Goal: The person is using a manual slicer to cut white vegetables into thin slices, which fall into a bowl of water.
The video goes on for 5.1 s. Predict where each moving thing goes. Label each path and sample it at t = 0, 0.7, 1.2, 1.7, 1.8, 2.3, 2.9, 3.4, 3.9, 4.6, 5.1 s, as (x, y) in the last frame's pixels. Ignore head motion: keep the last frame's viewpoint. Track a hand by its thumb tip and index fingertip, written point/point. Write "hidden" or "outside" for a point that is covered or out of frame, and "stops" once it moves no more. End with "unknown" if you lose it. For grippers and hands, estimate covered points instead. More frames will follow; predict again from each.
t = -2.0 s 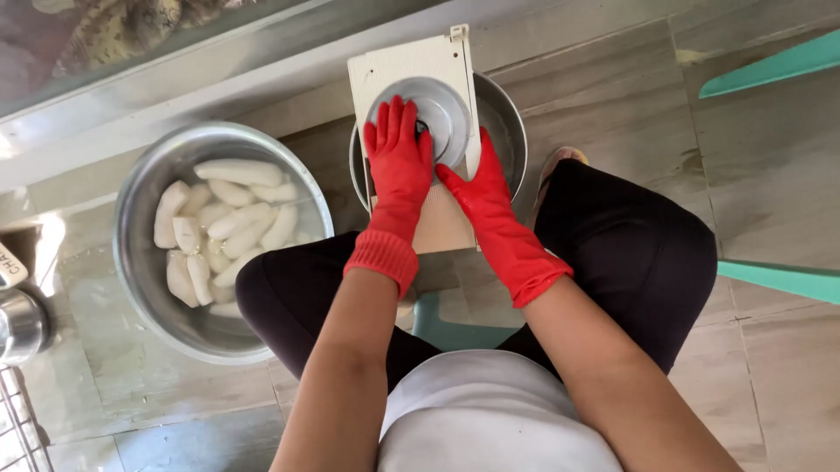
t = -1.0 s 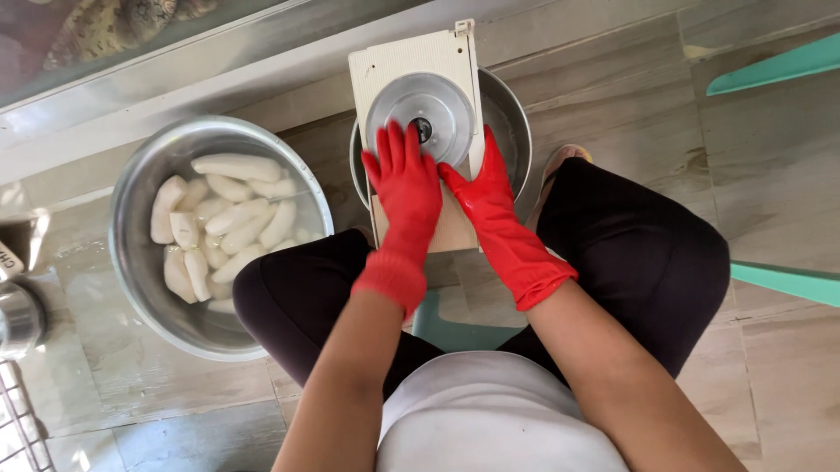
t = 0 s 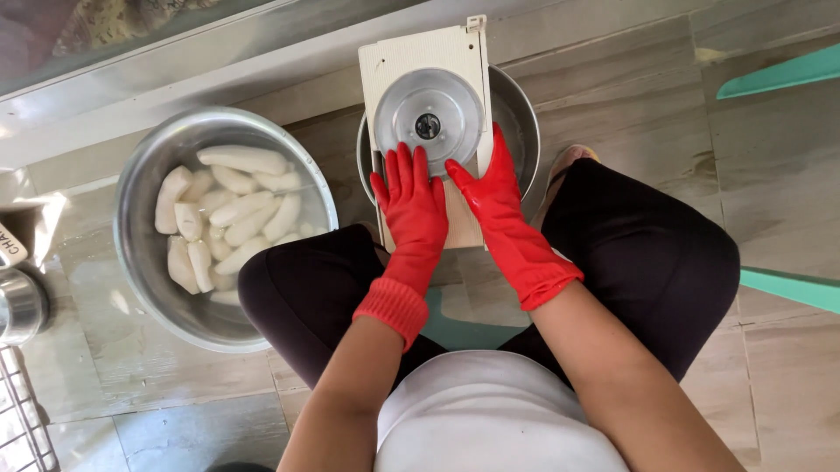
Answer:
left hand: (434, 180)/(419, 149) (432, 147)/(412, 117) (433, 164)/(414, 134) (432, 180)/(415, 149) (433, 155)/(411, 124) (439, 174)/(417, 144) (444, 171)/(422, 139) (444, 181)/(422, 150) (442, 164)/(416, 133) (446, 177)/(421, 145) (406, 114)/(398, 91)

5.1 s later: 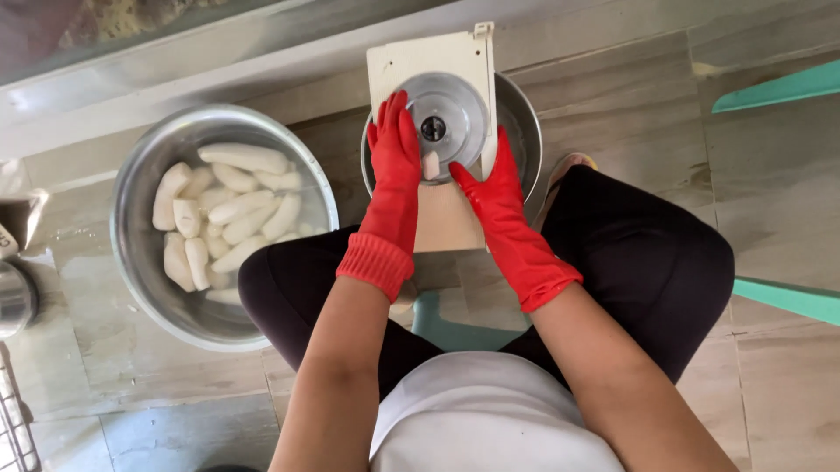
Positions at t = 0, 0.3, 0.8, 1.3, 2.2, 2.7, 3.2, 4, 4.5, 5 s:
thick tapered peeled cassava: hidden hidden hidden (250, 271) (250, 271) (250, 271) (250, 271) (273, 263) (269, 252) (159, 197)
left hand: (408, 116)/(401, 93) (443, 137)/(420, 102) (435, 169)/(409, 137) (457, 244)/(464, 218) (268, 209)/(265, 187) (305, 269)/(292, 251) (326, 259)/(313, 261) (281, 248)/(272, 255) (239, 257)/(261, 245) (114, 199)/(139, 181)
right hand: (449, 160)/(500, 126) (447, 162)/(495, 127) (445, 156)/(496, 122) (446, 153)/(498, 115) (440, 170)/(467, 136) (439, 159)/(466, 129) (438, 163)/(458, 131) (443, 161)/(462, 131) (438, 163)/(455, 130) (451, 161)/(479, 128)

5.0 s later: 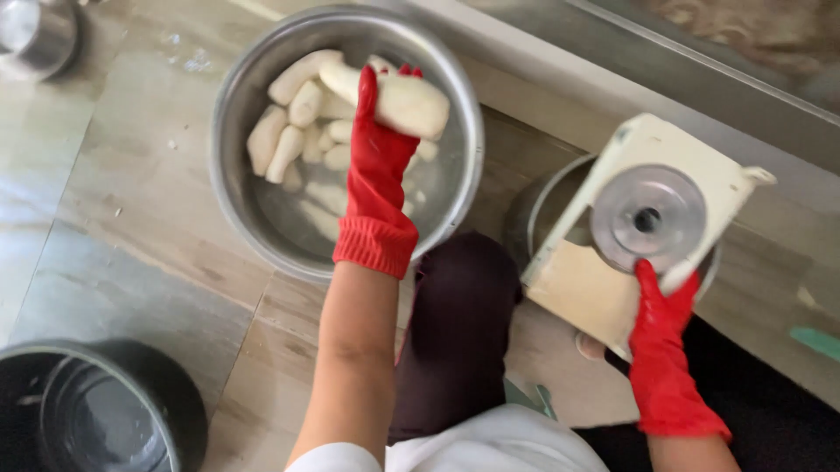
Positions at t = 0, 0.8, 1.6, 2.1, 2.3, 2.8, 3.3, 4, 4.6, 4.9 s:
thick tapered peeled cassava: (390, 100) (606, 220) (569, 194) (577, 184) (551, 208) (570, 207) (603, 212) (543, 230) (537, 219) (575, 186)
left hand: (364, 75)/(385, 71) (653, 255)/(624, 200) (607, 221)/(592, 183) (614, 209)/(598, 164) (591, 238)/(575, 195) (608, 236)/(594, 200) (653, 237)/(622, 190) (594, 242)/(572, 210) (572, 238)/(568, 210) (608, 210)/(599, 177)
right hand: (643, 262)/(685, 253) (671, 236)/(709, 233) (669, 250)/(697, 251) (653, 245)/(687, 246) (654, 244)/(688, 243) (655, 247)/(684, 247) (653, 243)/(688, 244) stops

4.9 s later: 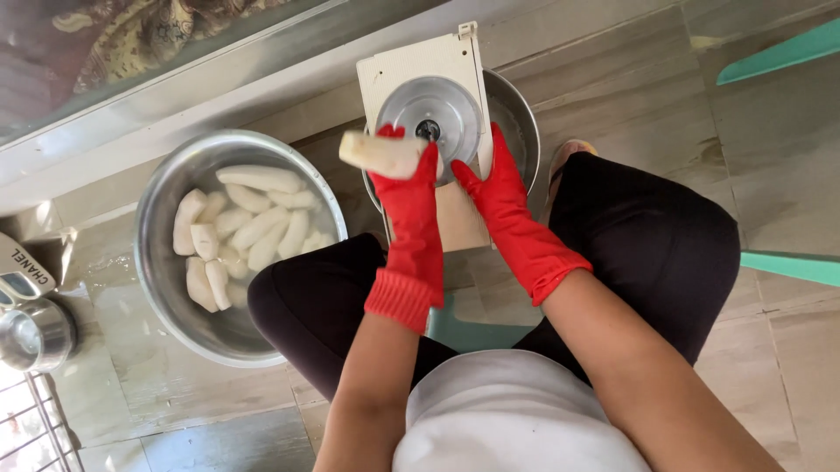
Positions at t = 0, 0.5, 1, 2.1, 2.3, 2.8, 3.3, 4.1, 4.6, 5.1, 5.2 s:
thick tapered peeled cassava: (385, 155) (384, 144) (386, 144) (388, 139) (390, 183) (388, 155) (388, 145) (393, 199) (394, 171) (387, 143) (393, 195)
left hand: (423, 148)/(392, 134) (424, 152)/(387, 139) (428, 172)/(395, 157) (445, 135)/(383, 117) (438, 184)/(392, 166) (425, 139)/(377, 133) (421, 148)/(388, 130) (436, 188)/(400, 175) (420, 168)/(389, 155) (416, 158)/(393, 148) (422, 191)/(397, 182)

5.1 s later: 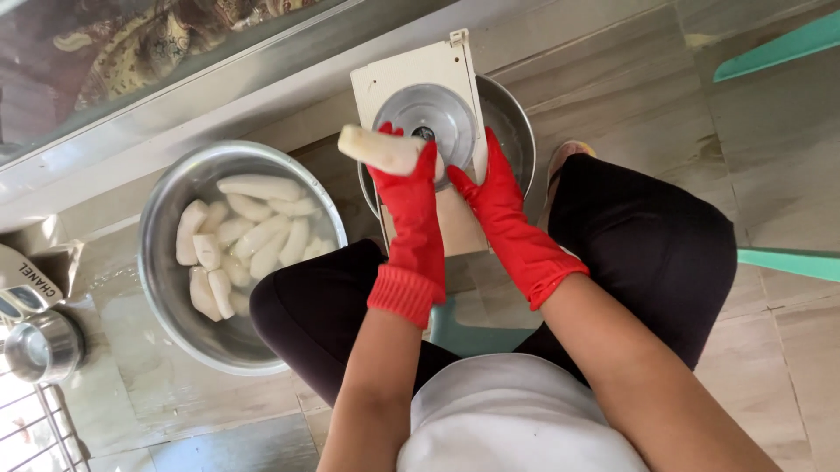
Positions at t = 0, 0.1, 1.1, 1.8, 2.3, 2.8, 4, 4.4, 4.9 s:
thick tapered peeled cassava: (382, 149) (389, 201) (384, 144) (387, 196) (377, 162) (372, 141) (414, 237) (412, 209) (411, 225)
left hand: (411, 164)/(389, 155) (419, 197)/(393, 188) (424, 135)/(370, 134) (425, 186)/(388, 173) (423, 162)/(381, 146) (404, 142)/(356, 135) (444, 210)/(414, 214) (439, 182)/(421, 181) (444, 199)/(416, 187)
right hand: (446, 161)/(486, 128) (443, 159)/(484, 125) (441, 157)/(481, 120) (443, 159)/(483, 125) (442, 157)/(482, 123) (441, 160)/(482, 126) (435, 154)/(479, 120) (437, 152)/(479, 121) (429, 153)/(477, 119)

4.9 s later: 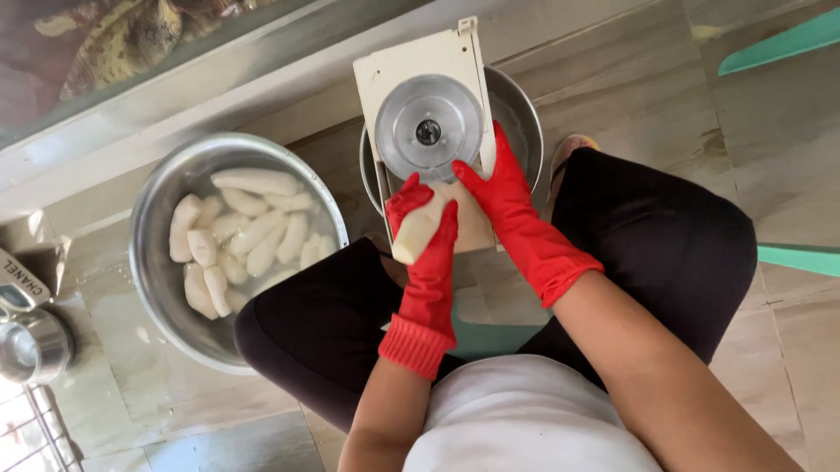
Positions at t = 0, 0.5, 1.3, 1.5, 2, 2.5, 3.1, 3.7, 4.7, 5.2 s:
thick tapered peeled cassava: (420, 227) (423, 236) (413, 162) (415, 233) (407, 188) (407, 169) (407, 179) (409, 194) (403, 157) (402, 160)
left hand: (454, 200)/(425, 188) (462, 203)/(423, 193) (447, 147)/(424, 145) (452, 197)/(420, 194) (440, 157)/(413, 153) (437, 155)/(422, 149) (439, 161)/(424, 161) (438, 174)/(421, 170) (440, 142)/(418, 138) (437, 149)/(420, 146)

